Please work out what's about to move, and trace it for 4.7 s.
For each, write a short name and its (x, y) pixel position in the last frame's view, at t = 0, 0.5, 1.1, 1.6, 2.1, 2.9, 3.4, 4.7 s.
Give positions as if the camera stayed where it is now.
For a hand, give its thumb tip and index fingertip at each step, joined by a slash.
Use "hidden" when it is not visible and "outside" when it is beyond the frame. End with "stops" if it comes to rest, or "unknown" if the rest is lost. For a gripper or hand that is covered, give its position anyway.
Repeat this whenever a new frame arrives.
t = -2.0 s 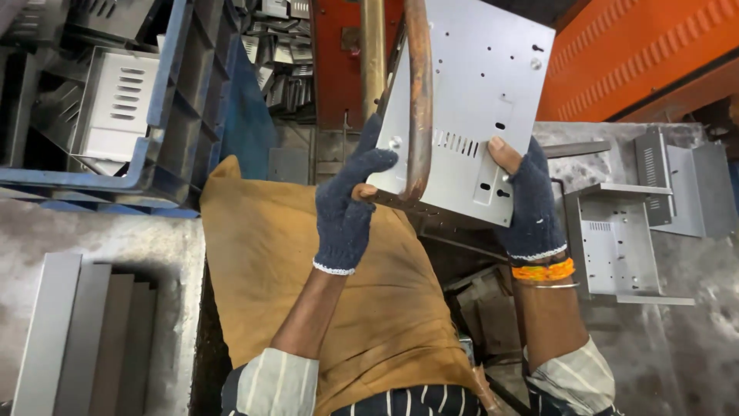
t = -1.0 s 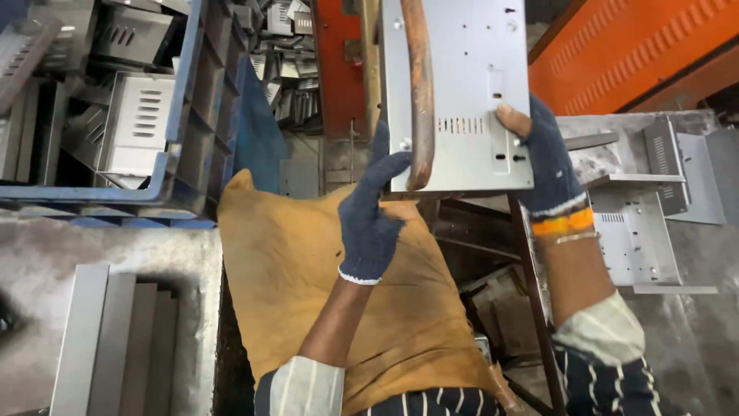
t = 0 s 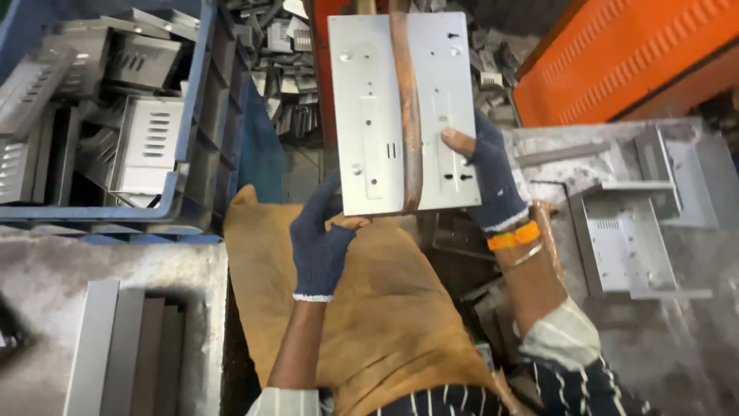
grey sheet-metal chassis: (404, 113) (387, 120) (432, 223) (470, 165) (459, 162) (308, 193) (303, 166) (661, 206)
left hand: (361, 215)/(343, 175) (318, 213)/(316, 198) (384, 189)/(356, 157) (396, 207)/(369, 134) (376, 183)/(368, 132) (376, 170)/(350, 187) (372, 170)/(349, 173) (553, 290)/(559, 273)
right hand: (451, 132)/(442, 99) (426, 140)/(425, 114) (437, 173)/(442, 156) (419, 181)/(431, 182) (397, 168)/(413, 165) (422, 217)/(427, 164) (409, 210)/(425, 151) (649, 210)/(652, 222)

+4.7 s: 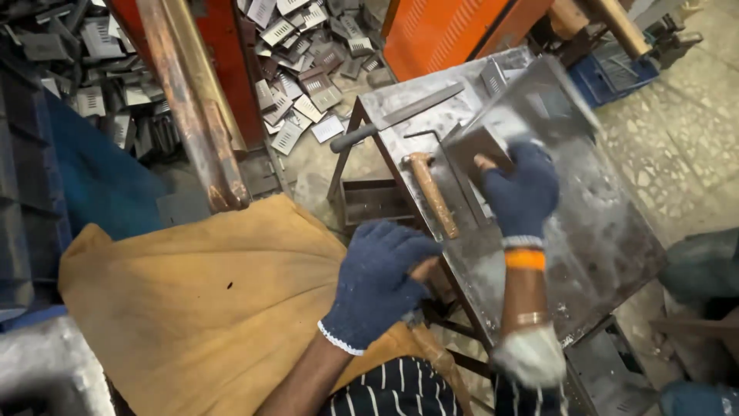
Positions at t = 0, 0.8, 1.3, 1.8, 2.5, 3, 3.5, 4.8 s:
grey sheet-metal chassis: (514, 144) (491, 195) stops
grey sheet-metal chassis: outside outside outside hidden (126, 229) (161, 258) (141, 233) (51, 159)
small louvered metal plate: outside outside outside outside outside (236, 256) (211, 249) (182, 192)
left hand: (432, 262)/(432, 244) (117, 332)/(86, 320) outside outside outside (175, 235)/(220, 219) (269, 290)/(182, 216) (201, 251)/(135, 174)
right hand: (507, 151)/(514, 160) (243, 289)/(234, 278) outside (88, 400)/(142, 329) (291, 213)/(284, 190) (287, 255)/(296, 217) (293, 230)/(285, 202) (283, 163)/(272, 135)

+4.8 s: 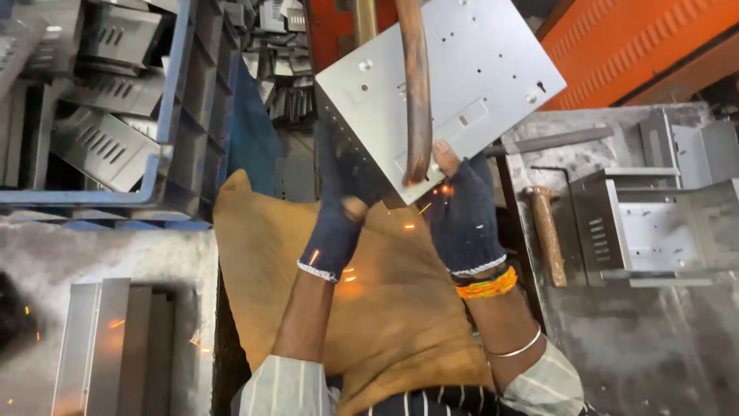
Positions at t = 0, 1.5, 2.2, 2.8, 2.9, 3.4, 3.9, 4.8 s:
grey sheet-metal chassis: (439, 92) (447, 102) (412, 115) (401, 127) (399, 114) (438, 218) (482, 173) (369, 279)
small louvered metal plate: (352, 150) (369, 106) hidden hidden hidden (387, 208) (377, 184) hidden
left hand: (359, 204)/(320, 125) (418, 209)/(397, 164) (354, 222)/(335, 175) (317, 216)/(319, 211) (315, 209)/(318, 201) (386, 187)/(363, 147) (395, 207)/(366, 127) (288, 243)/(310, 240)
right hand: (446, 150)/(438, 123) (496, 110)/(477, 95) (459, 132)/(447, 107) (438, 140)/(427, 117) (444, 134)/(427, 112) (426, 164)/(430, 176) (426, 163)/(446, 176) (443, 222)/(435, 230)

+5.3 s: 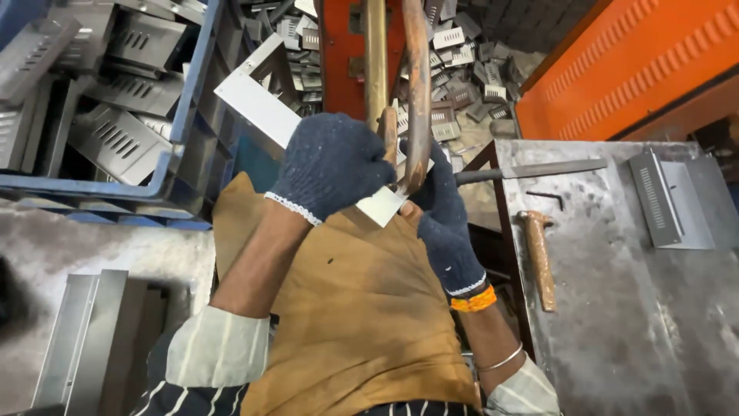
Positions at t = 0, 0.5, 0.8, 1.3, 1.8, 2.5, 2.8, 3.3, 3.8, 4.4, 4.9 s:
grey sheet-metal chassis: (318, 144) (317, 131) (335, 128) (366, 226) (650, 215) (603, 283) (603, 283) (603, 283) hidden hidden hidden
grey sheet-metal chassis: (81, 343) (81, 343) (81, 343) (81, 343) (81, 343) (81, 343) (48, 341) outside (119, 199) (106, 208) (144, 193)
small louvered metal plate: (133, 90) (133, 90) (133, 90) (133, 90) (133, 90) (133, 90) (133, 90) (133, 90) (133, 90) (133, 90) (104, 109)
left hand: (386, 166)/(370, 164) (388, 175)/(370, 168) (404, 155)/(385, 152) (419, 236)/(396, 243) (558, 297)/(578, 283) (292, 231)/(276, 205) (105, 331)/(67, 327) (46, 253)/outside (112, 133)/(116, 131) (149, 167)/(121, 160) (104, 124)/(71, 116)
right hand: (404, 204)/(426, 140) (398, 203)/(419, 149) (423, 174)/(430, 129) (459, 191)/(435, 200) (640, 224)/(647, 235) (385, 240)/(379, 229) (227, 295)/(210, 282) (201, 276)/(219, 245) (284, 250)/(313, 230) (281, 249)/(309, 231) (312, 262)/(334, 236)

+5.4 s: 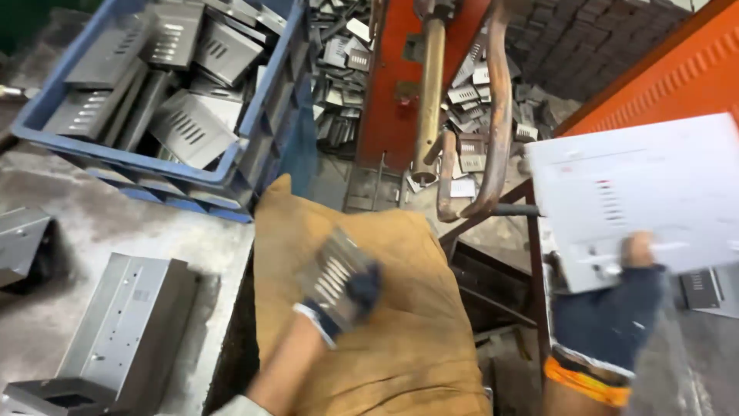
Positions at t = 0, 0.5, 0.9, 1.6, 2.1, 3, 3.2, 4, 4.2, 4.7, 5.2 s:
grey sheet-metal chassis: (635, 196) (504, 223) (506, 233) (517, 168) (517, 143) (529, 182) (525, 170) (540, 157) (526, 156) (518, 161) (467, 166)
small louvered metal plate: (335, 277) (364, 262) (411, 253) (419, 183) (418, 164) (462, 146) (458, 145) (446, 142) (443, 142) hidden hidden
left hand: (277, 198)/(299, 192) (356, 235)/(396, 236) (387, 216)/(411, 221) (451, 232)/(398, 156) (452, 206)/(399, 142) (439, 214)/(454, 193) (432, 215)/(446, 195) (471, 243)/(468, 208) (468, 242)/(461, 210) (445, 249)/(423, 191) (383, 246)/(374, 201)
right hand: (481, 305)/(486, 278) (500, 268)/(502, 242) (487, 283)/(499, 252) (502, 218)/(495, 199) (501, 192)/(497, 176) (566, 199)/(540, 187) (558, 190)/(536, 175) (567, 173)/(545, 157) (560, 169)/(539, 153) (541, 178)/(525, 152) (491, 183)/(491, 161)

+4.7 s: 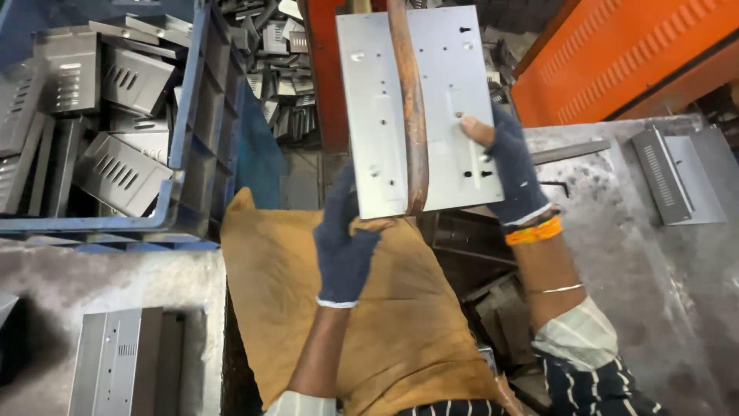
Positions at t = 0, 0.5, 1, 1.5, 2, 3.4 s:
grey sheet-metal chassis: (419, 113) (379, 129) (408, 112) (434, 115) (389, 181) (453, 159)
small louvered metal plate: hidden hidden hidden hidden (355, 212) (364, 184)
left hand: (390, 218)/(352, 165) (330, 230)/(309, 187) (362, 226)/(346, 171) (421, 242)/(375, 177) (349, 208)/(325, 194) (364, 196)/(355, 137)
right hand: (463, 123)/(446, 99) (426, 138)/(424, 115) (461, 124)/(448, 103) (483, 118)/(466, 103) (444, 184)/(461, 153) (415, 164)/(431, 170)

